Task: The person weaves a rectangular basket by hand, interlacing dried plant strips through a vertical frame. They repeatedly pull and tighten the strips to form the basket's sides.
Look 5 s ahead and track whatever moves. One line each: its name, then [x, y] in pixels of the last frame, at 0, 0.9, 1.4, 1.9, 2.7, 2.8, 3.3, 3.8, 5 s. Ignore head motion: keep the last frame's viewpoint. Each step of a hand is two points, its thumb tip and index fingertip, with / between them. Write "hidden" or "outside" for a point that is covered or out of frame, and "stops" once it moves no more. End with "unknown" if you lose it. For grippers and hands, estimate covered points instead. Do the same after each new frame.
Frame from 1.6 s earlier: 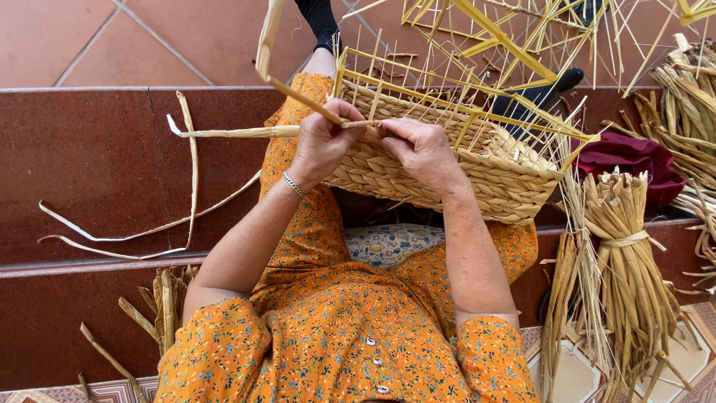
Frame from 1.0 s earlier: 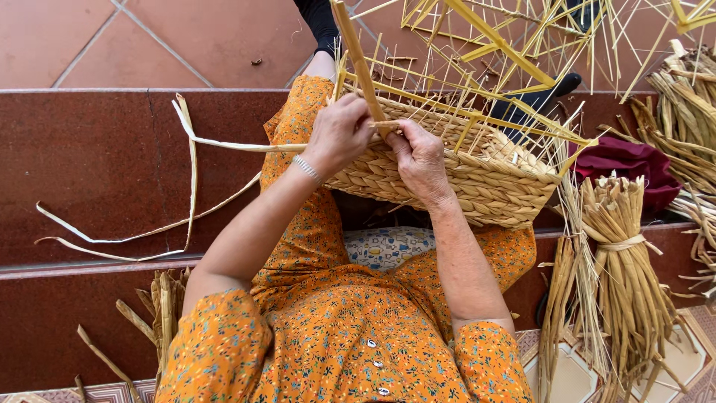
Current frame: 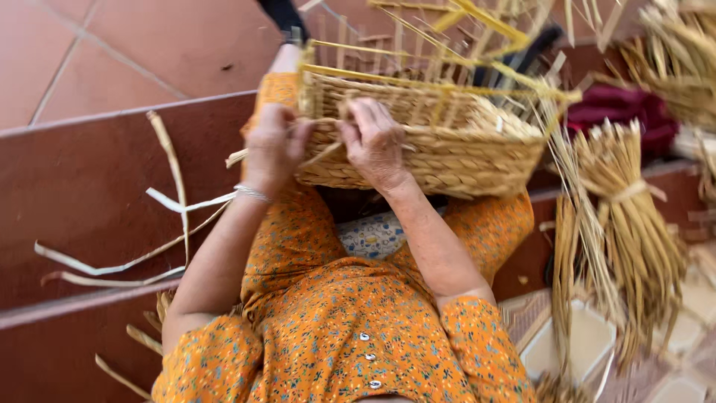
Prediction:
rectangular woven basket with yellow frame: [423, 132] [412, 137] [433, 128] [379, 119] [388, 110] [388, 110] [365, 106] [375, 106] [373, 99]
dried plant strip with white tip: [229, 198] [247, 191] [256, 188] [204, 182] [193, 181] [195, 181] [88, 123] [228, 48] hidden
tan dried plant strip: [248, 152] [274, 136] [293, 125] [227, 128] [213, 132] [208, 125] [207, 127] [206, 130] hidden
long pale dried plant strip: hidden [621, 309] [379, 195] [289, 148] [157, 79] [143, 84] [96, 72] [141, 97] [168, 107]
left hand: [310, 123]/[292, 118] [302, 139]/[294, 126] [345, 154]/[360, 150] unknown
right hand: [339, 117]/[344, 113] [568, 220]/[572, 222] [384, 196]/[383, 187] [317, 109]/[317, 97] [328, 100]/[329, 95] [329, 97]/[332, 85] [308, 116]/[302, 101] [314, 104]/[305, 93] [302, 89]/[303, 74]

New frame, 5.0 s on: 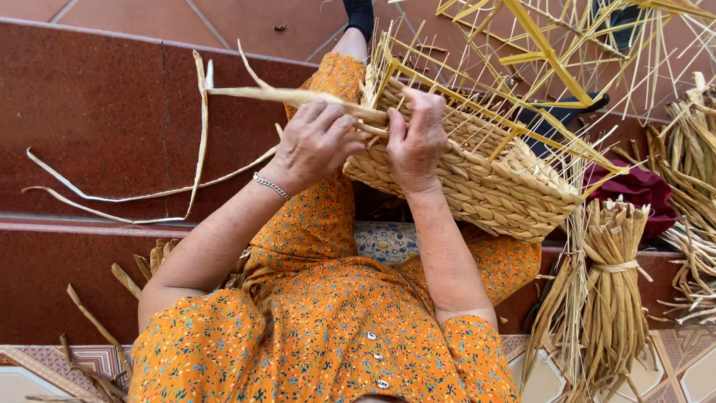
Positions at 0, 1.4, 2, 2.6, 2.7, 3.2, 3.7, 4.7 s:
rectangular woven basket with yellow frame: [470, 154] [457, 161] [456, 163] [458, 161] [461, 162] [461, 156] [468, 155] [465, 161]
long pale dried plant strip: [296, 97] [312, 148] [306, 149] stops
left hand: [359, 145]/[350, 122] [378, 92]/[390, 80] [353, 92]/[355, 78] [304, 77]/[305, 68] [320, 84]/[311, 76] [259, 49]/[266, 56] [203, 43]/[248, 52] [359, 176]/[352, 152]
right hand: [393, 109]/[403, 97] [367, 118]/[380, 105] [392, 128]/[397, 115] [452, 150]/[447, 145] [453, 149]/[449, 145] [483, 161]/[478, 156] [419, 141]/[423, 135] [418, 142]/[418, 136]

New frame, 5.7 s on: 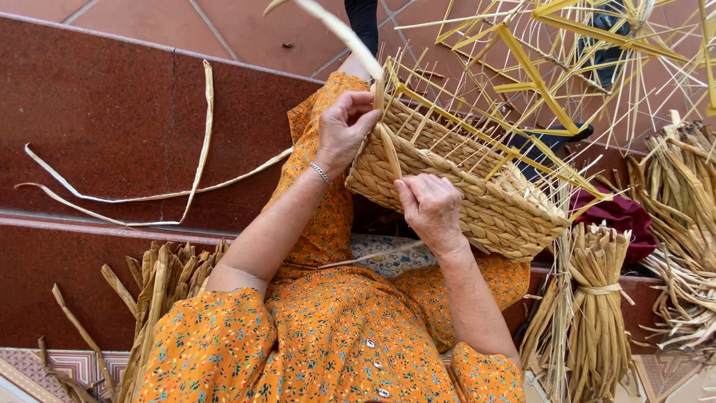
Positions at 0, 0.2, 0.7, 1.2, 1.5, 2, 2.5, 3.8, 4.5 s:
rectangular woven basket with yellow frame: [461, 174] [461, 173] [454, 167] [454, 166] [458, 168] [447, 169] [451, 169] [472, 178] [473, 175]
long pale dried plant strip: [341, 31] [378, 38] [363, 48] [352, 50] [355, 68] [387, 94] [417, 185] [454, 184] [465, 189]
left hand: [377, 112]/[374, 100] [376, 117]/[383, 108] [389, 105]/[397, 113] [380, 110]/[382, 111] [388, 111]/[387, 112] [389, 114]/[386, 115] [390, 116]/[378, 120] [411, 141]/[414, 129] [406, 119]/[420, 106]
right hand: [398, 181]/[405, 185] [403, 153]/[412, 152] [401, 103]/[404, 102] [393, 107]/[391, 106] [418, 117]/[419, 102] [421, 154]/[451, 148] [457, 231]/[456, 239] [437, 137]/[444, 136] [477, 183]/[487, 191]

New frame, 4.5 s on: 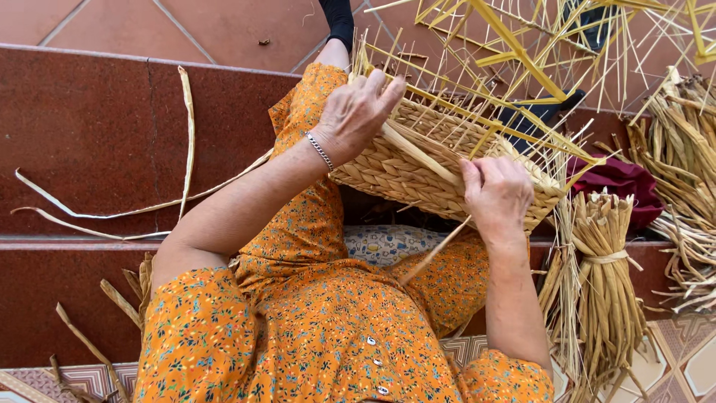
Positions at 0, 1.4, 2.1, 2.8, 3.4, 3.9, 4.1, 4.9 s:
rectangular woven basket with yellow frame: [453, 151] [461, 159] [463, 155] [471, 157] [483, 159] [473, 155] [475, 156] [456, 158]
long pale dried plant strip: [431, 165] [483, 180] [496, 195] [470, 246] [432, 164] [450, 219] [455, 214] [423, 219]
left hand: [378, 101]/[389, 85] [398, 121]/[393, 114] [408, 124]/[412, 123] [416, 140]/[414, 129] [414, 136]/[413, 126] [417, 115]/[414, 106] [421, 120]/[421, 116] [407, 123]/[403, 119]
right hand: [459, 159]/[470, 166] [411, 142]/[429, 152] [430, 163]/[437, 156] [430, 134]/[446, 134] [434, 130]/[451, 143] [471, 155]/[488, 149] [452, 202]/[464, 192] [561, 284]/[565, 288]

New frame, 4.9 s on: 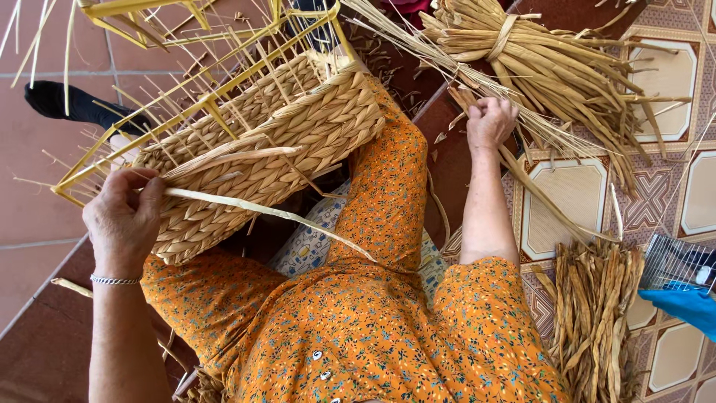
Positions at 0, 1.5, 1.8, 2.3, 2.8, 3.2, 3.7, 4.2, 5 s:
rectangular woven basket with yellow frame: [241, 146] [210, 156] [211, 155] [201, 155] [213, 149] [243, 144] [243, 146] [227, 151] [203, 150]
long pale dried plant strip: [280, 214] [197, 198] [203, 180] hidden hidden hidden hidden hidden hidden
long tan dried plant strip: [531, 188] [285, 163] [326, 162] [261, 200] [239, 193] [302, 190] [328, 191] [301, 195] [251, 201]
long tan dried plant strip: hidden hidden hidden hidden hidden hidden [528, 190] [437, 133] [280, 111]
left hand: [158, 181]/[152, 182] [145, 165]/[127, 148] [167, 174]/[169, 165] [164, 171]/[154, 168] [165, 176]/[153, 181] [187, 159]/[181, 158] [181, 162]/[174, 166] [164, 178]/[157, 177] [177, 209]/[165, 206]
right hand: [473, 103]/[478, 103] [204, 214]/[198, 195] [205, 182]/[209, 175] [187, 147]/[191, 147] [188, 168]/[212, 159] [321, 137]/[337, 134] [463, 112]/[469, 111] [360, 113]/[362, 109] [174, 169]/[191, 158]

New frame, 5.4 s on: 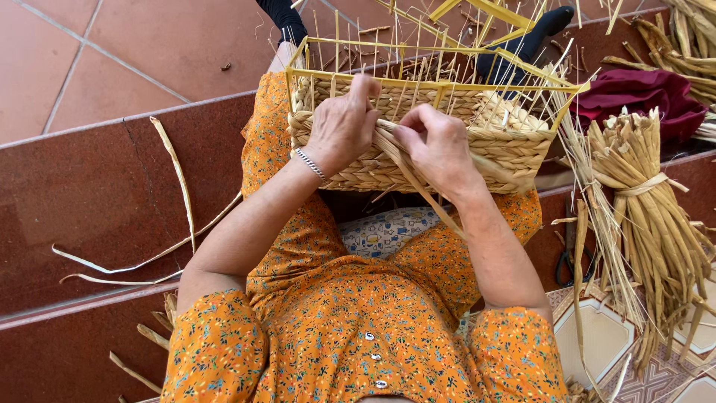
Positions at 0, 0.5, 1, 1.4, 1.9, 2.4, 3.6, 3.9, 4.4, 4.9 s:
rectangular woven basket with yellow frame: [425, 125] [420, 127] [420, 130] [419, 129] [418, 129] [418, 127] [418, 127] [411, 127] stops
long tan dried plant strip: [492, 170] [507, 211] hidden hidden hidden hidden hidden hidden hidden hidden
left hand: [372, 112]/[370, 92] [386, 115]/[390, 111] [396, 148]/[387, 128] [383, 144]/[384, 138] [399, 106]/[392, 86] [391, 122]/[406, 104] [409, 111]/[404, 69] [409, 130]/[421, 100] [413, 116]/[406, 111] [406, 110]/[403, 107]
right hand: [397, 130]/[406, 128] [406, 158]/[415, 150] [410, 117]/[410, 112] [402, 118]/[428, 113] [415, 137]/[432, 135] [433, 146]/[442, 137] [426, 140]/[445, 137] [427, 160]/[440, 140] [452, 114]/[456, 110] [431, 113]/[432, 116]

